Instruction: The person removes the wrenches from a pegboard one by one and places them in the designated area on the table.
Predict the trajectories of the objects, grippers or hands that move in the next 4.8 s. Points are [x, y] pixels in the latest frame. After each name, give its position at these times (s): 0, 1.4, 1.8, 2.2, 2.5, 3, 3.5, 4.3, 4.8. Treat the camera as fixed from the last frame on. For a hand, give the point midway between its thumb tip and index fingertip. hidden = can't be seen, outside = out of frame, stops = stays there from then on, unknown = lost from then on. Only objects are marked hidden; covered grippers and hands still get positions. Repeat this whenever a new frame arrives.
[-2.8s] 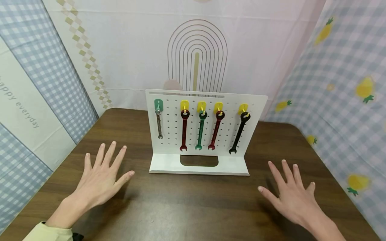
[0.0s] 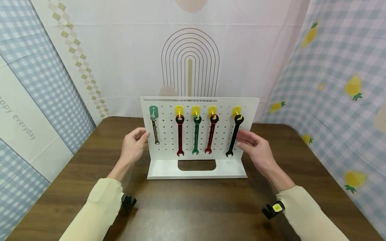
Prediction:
black combination wrench: [234, 136] [234, 145] [235, 146] [236, 146] [236, 146] [237, 145] [240, 145] [248, 149] [254, 153]
right hand: [239, 137] [235, 141] [236, 141] [237, 140] [237, 140] [237, 139] [240, 139] [247, 143] [253, 147]

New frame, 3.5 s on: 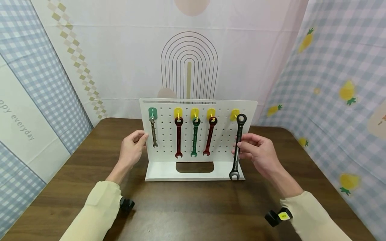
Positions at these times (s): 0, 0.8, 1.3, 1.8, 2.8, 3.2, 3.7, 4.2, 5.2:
black combination wrench: [238, 147] [246, 151] [252, 155] [259, 159] [272, 162] [278, 163] [282, 165] [286, 167] [292, 169]
right hand: [238, 142] [245, 145] [251, 149] [259, 151] [272, 154] [278, 154] [281, 156] [284, 157] [291, 160]

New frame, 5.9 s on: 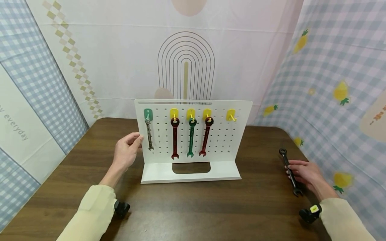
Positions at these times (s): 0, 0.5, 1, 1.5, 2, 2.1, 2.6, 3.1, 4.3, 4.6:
right hand: [287, 164] [289, 164] [287, 165] [288, 166] [291, 167] [291, 167] [292, 167] [293, 167] [267, 151] [264, 150]

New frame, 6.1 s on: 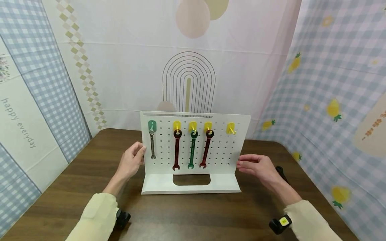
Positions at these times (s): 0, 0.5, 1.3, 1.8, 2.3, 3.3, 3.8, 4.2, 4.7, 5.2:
red combination wrench: [206, 149] [206, 149] [206, 149] [206, 149] [206, 149] [206, 149] [206, 149] [207, 152] [208, 156] [209, 159]
right hand: [240, 161] [232, 159] [225, 154] [221, 151] [218, 150] [212, 148] [208, 149] [208, 151] stops

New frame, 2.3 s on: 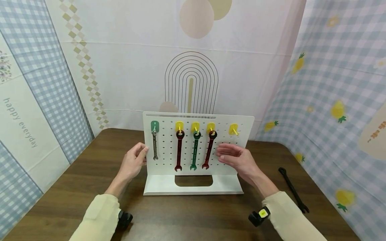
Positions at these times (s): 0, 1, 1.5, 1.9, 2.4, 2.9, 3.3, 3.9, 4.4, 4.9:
red combination wrench: [209, 150] [209, 150] [209, 150] [209, 153] [210, 157] [211, 160] [212, 160] [216, 158] [224, 164] [229, 168]
right hand: [220, 151] [214, 149] [210, 150] [210, 152] [210, 153] [211, 154] [212, 153] [216, 153] [223, 157] [229, 160]

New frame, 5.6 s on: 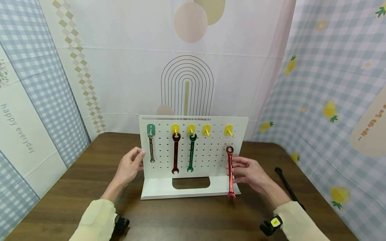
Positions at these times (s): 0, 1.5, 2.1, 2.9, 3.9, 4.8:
red combination wrench: [231, 172] [242, 177] [247, 180] [253, 182] [260, 184] [269, 186]
right hand: [230, 164] [240, 168] [246, 169] [251, 170] [259, 171] [265, 175]

